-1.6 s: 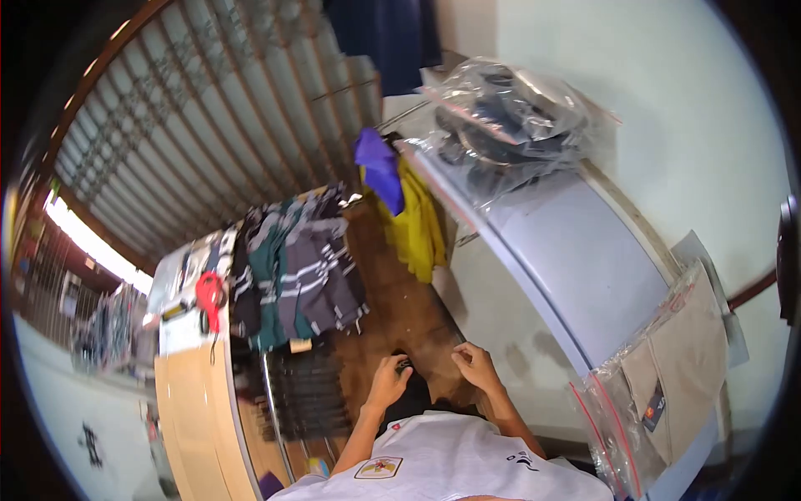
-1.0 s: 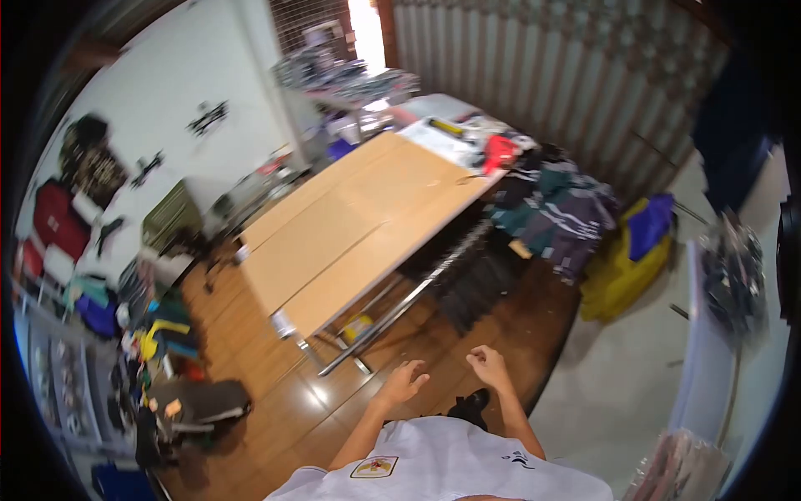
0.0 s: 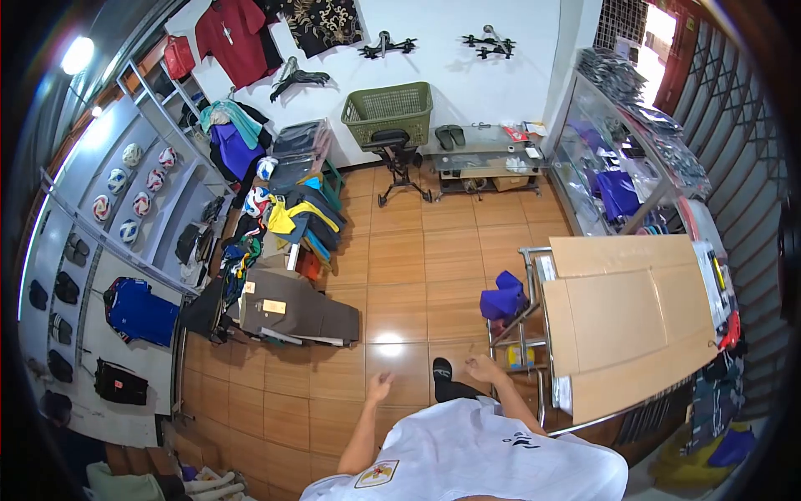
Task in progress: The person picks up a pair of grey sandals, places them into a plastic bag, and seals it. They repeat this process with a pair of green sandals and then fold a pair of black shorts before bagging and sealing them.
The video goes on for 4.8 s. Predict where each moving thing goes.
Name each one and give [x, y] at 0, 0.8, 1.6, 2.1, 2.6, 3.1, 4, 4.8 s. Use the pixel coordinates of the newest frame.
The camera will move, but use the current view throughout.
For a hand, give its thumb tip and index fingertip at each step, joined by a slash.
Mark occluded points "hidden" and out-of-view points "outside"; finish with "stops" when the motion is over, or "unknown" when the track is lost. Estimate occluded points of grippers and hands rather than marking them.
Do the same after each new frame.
pair of green slide sandals: [451, 137] [451, 137] [451, 137] [451, 137] [451, 137] [450, 135] [463, 126] [558, 157]
left hand: [393, 374]/[389, 370] [375, 268]/[377, 272] [438, 178]/[439, 182] [460, 145]/[461, 150] [460, 134]/[461, 136] [451, 134]/[452, 136] [457, 125]/[455, 128] [557, 141]/[560, 151]
right hand: [463, 368]/[468, 361] [482, 270]/[482, 273] [509, 221]/[507, 223] [511, 170]/[510, 176] [495, 166]/[494, 174] [492, 155]/[493, 161] [493, 159]/[493, 165] [570, 150]/[583, 158]

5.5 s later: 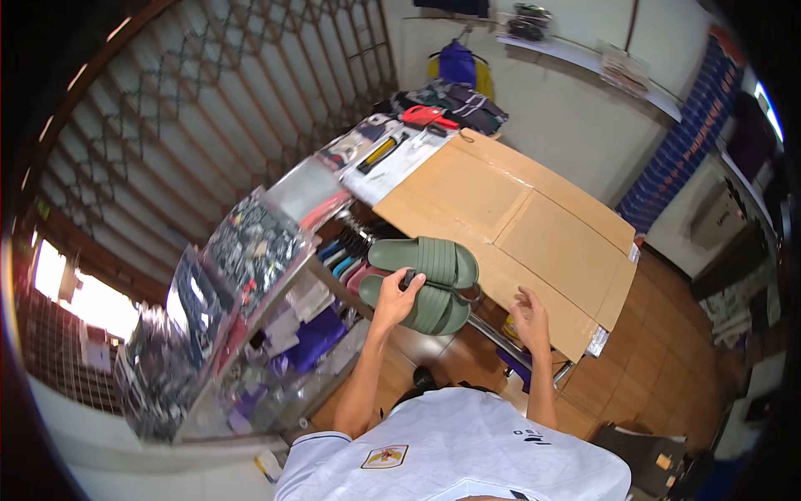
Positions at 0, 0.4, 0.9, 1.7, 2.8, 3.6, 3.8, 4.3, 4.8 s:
pair of green slide sandals: [423, 284] [456, 201] [471, 188] stops
clear plastic zip bag: hidden hidden hidden [309, 178] [301, 179] [449, 142] [513, 167] [609, 246] [676, 286]
left hand: [423, 275]/[420, 284] [463, 190]/[455, 197] [479, 176]/[471, 184] [362, 188]/[357, 185] [308, 204]/[306, 206] [480, 177]/[480, 169] [536, 219]/[539, 211] [597, 298]/[607, 287] [618, 290]/[626, 285]
right hand: [512, 308]/[521, 290] [520, 295]/[541, 281] [522, 281]/[546, 270] [512, 241]/[533, 229] [507, 232]/[524, 227] [520, 215]/[542, 204] [556, 216]/[580, 196] [630, 281]/[632, 276] [657, 360]/[658, 361]

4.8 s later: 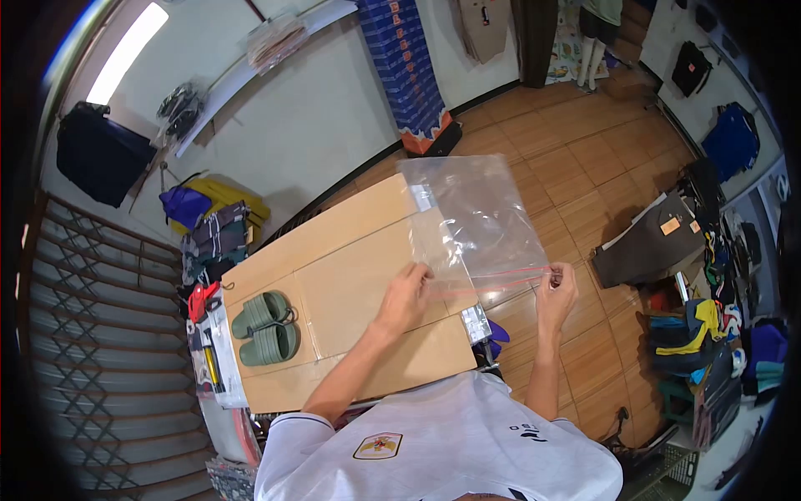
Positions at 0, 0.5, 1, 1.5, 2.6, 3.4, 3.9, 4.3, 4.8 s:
pair of green slide sandals: [267, 328] [267, 328] [267, 328] [267, 328] [267, 328] [267, 328] [267, 328] [267, 328] [282, 321]
clear plastic zip bag: [473, 225] [498, 241] [481, 257] [435, 275] [348, 318] [345, 316] [323, 324] [327, 324] [315, 330]
left hand: [427, 288]/[429, 276] [445, 199]/[437, 195] [431, 202]/[426, 199] [402, 215]/[401, 211] [320, 264]/[320, 249] [318, 259]/[318, 257] [251, 310]/[247, 295] [253, 349]/[248, 334] [269, 336]/[266, 329]
right hand: [551, 270]/[552, 268] [505, 287]/[516, 283] [485, 301]/[494, 300] [446, 323]/[455, 324] [354, 355]/[361, 359] [344, 360]/[351, 363] [338, 341]/[341, 334] [327, 305]/[331, 302] [318, 298]/[324, 296]

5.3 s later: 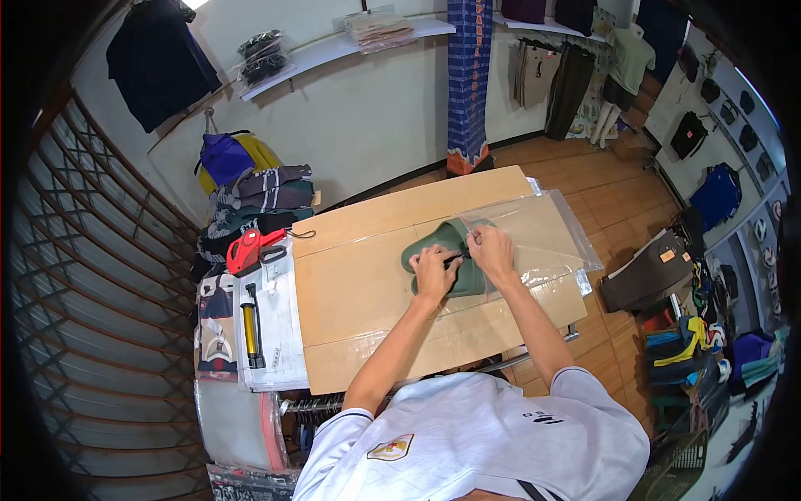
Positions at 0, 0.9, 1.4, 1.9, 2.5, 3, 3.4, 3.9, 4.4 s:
pair of green slide sandals: [453, 259] [482, 252] [537, 235] [550, 233] [541, 236] [624, 206] [632, 186] [523, 244] [517, 254]
clear plastic zip bag: [526, 244] [532, 240] [537, 237] [544, 236] [531, 240] [614, 211] [619, 192] [523, 261] [521, 267]
left hand: [461, 262]/[456, 254] [440, 293]/[427, 254] [502, 274]/[487, 238] [502, 262]/[487, 240] [474, 270]/[470, 259] [478, 266]/[472, 259] [482, 263]/[470, 257] [475, 318]/[471, 318] [467, 327]/[469, 331]
right hand: [472, 234]/[477, 237] [478, 238]/[481, 238] [538, 263]/[539, 262] [608, 245]/[607, 249] [580, 217]/[580, 221] [660, 189]/[658, 196] [670, 160]/[668, 165] [526, 191]/[523, 198] [577, 252]/[578, 252]

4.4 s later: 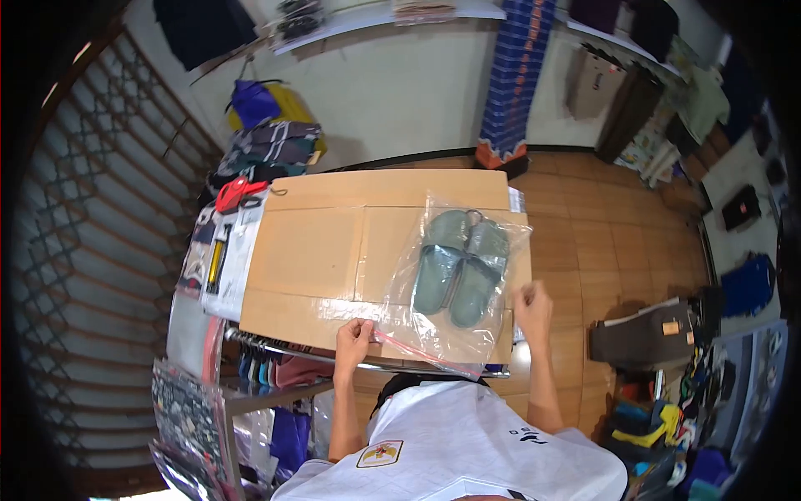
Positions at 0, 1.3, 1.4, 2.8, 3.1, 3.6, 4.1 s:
clear plastic zip bag: [453, 283] [448, 295] stops
left hand: [369, 321]/[373, 326] [365, 327]/[365, 315] [365, 326]/[364, 316] [371, 330]/[365, 320] [370, 329]/[363, 317] [374, 333]/[366, 314] [379, 338]/[377, 318]
right hand: [517, 290]/[523, 291] [478, 373]/[472, 376] [478, 373]/[472, 377] [467, 373]/[462, 375] [465, 374]/[461, 373] [460, 371]/[457, 372] [454, 367]/[451, 369]

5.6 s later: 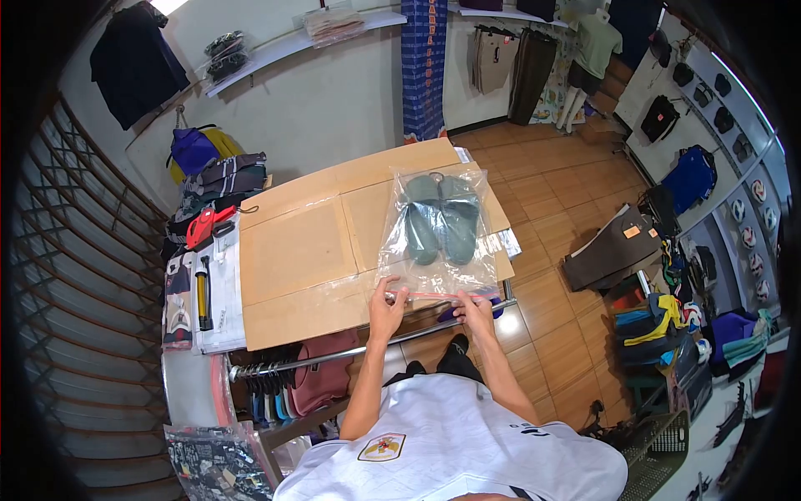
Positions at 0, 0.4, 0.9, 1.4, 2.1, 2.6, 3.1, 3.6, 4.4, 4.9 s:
pair of green slide sandals: [441, 218] [441, 218] [441, 218] [441, 218] [441, 218] [493, 215] [611, 204] [628, 171] [523, 87] [448, 64]
clear plastic zip bag: [438, 233] [439, 234] [439, 234] [439, 234] [438, 235] [493, 229] [609, 214] [626, 178] [525, 91] [453, 69]
left hand: [405, 289]/[399, 281] [409, 289]/[404, 281] [416, 288]/[412, 281] [405, 289]/[395, 283] [379, 263]/[363, 253] [468, 250]/[463, 251] [593, 232]/[586, 226] [611, 187]/[606, 183] [527, 107]/[521, 105] [465, 82]/[457, 84]
right hand: [459, 292]/[455, 299] [457, 292]/[452, 298] [451, 290]/[447, 298] [464, 290]/[460, 296] [503, 258]/[503, 256] [520, 240]/[519, 241] [626, 242]/[623, 236] [639, 202]/[638, 200] [548, 107]/[542, 105] [474, 72]/[466, 71]

